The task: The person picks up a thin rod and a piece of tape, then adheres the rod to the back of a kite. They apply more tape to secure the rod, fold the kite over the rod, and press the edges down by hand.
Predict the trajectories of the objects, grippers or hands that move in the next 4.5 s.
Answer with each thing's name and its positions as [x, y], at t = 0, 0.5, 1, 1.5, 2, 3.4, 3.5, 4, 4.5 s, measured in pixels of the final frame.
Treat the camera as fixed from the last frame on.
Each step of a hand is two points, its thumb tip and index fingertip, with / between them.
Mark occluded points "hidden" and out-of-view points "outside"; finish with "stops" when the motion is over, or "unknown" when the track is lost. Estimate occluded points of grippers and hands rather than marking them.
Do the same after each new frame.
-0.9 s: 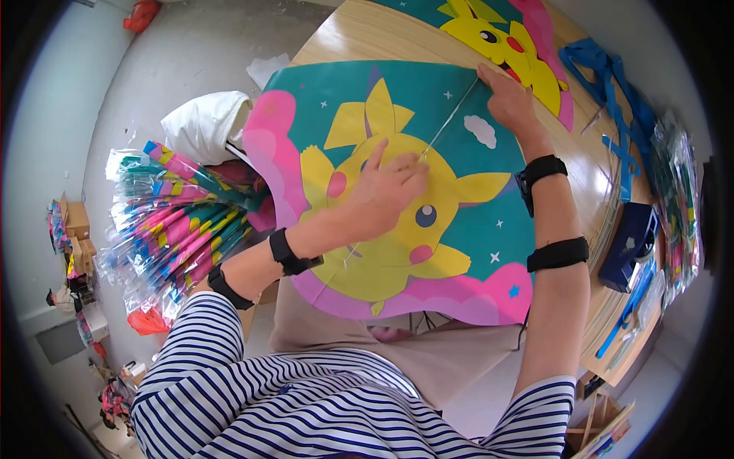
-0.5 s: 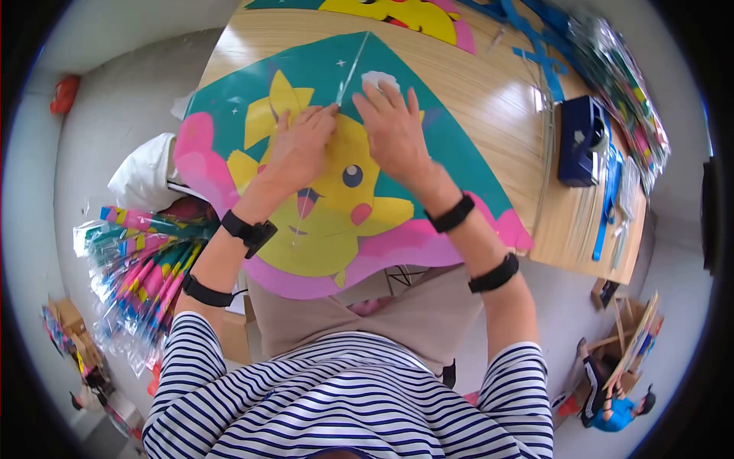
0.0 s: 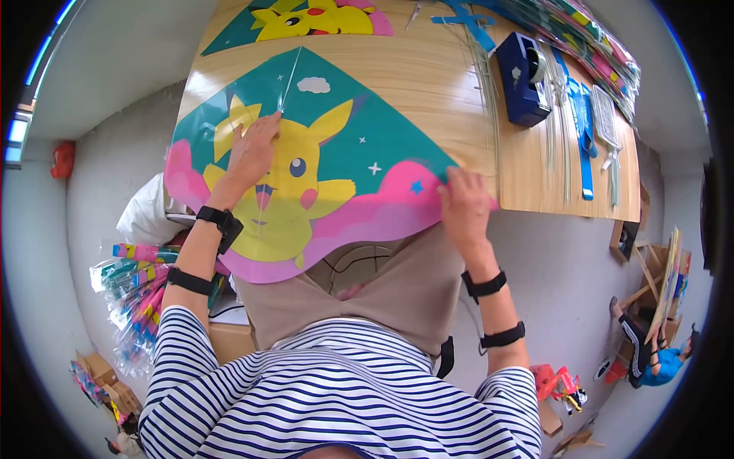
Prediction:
teal and pink Pikachu kite: [298, 164] [289, 150] [284, 147] [288, 143] [288, 143] [290, 142] stops
thin white rod: hidden [481, 98] [404, 119] [393, 122] [409, 130] [408, 120] [409, 120] [408, 123] [408, 129]
left hand: [267, 142]/[276, 131] [260, 128]/[271, 115] [307, 125]/[313, 114] [388, 118]/[390, 115] [392, 118]/[393, 119] [394, 111]/[394, 110] [396, 110]/[396, 108] [408, 120]/[406, 118] [408, 127]/[411, 128]
right hand: [445, 188]/[454, 172] [486, 150]/[487, 150] [460, 178]/[465, 179] [459, 173]/[459, 173] [431, 207]/[438, 184] [431, 209]/[437, 184] [433, 209]/[437, 183] [470, 202]/[480, 182] [469, 203]/[479, 182]

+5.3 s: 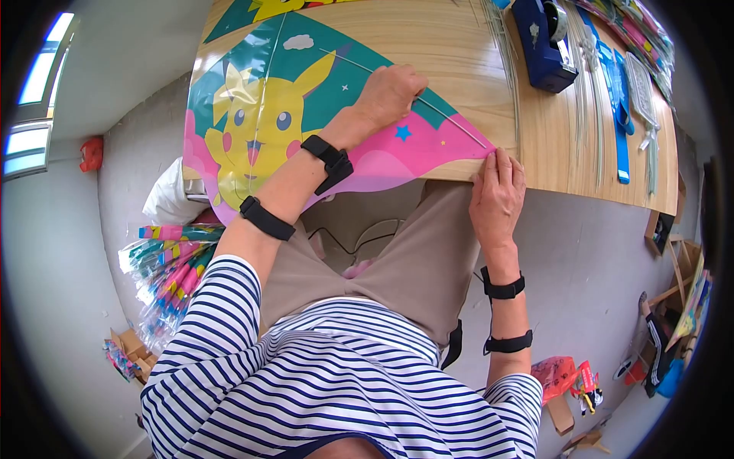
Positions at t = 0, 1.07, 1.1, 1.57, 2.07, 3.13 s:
thin white rod: [417, 98] [404, 92] [404, 91] [407, 92] [406, 90] [410, 84]
left hand: [412, 92]/[413, 93] [397, 90]/[393, 88] [396, 90]/[392, 88] [406, 86]/[404, 86] [391, 86]/[385, 85] [394, 78]/[395, 80]
right hand: [481, 177]/[493, 153] [487, 144]/[492, 149] stops

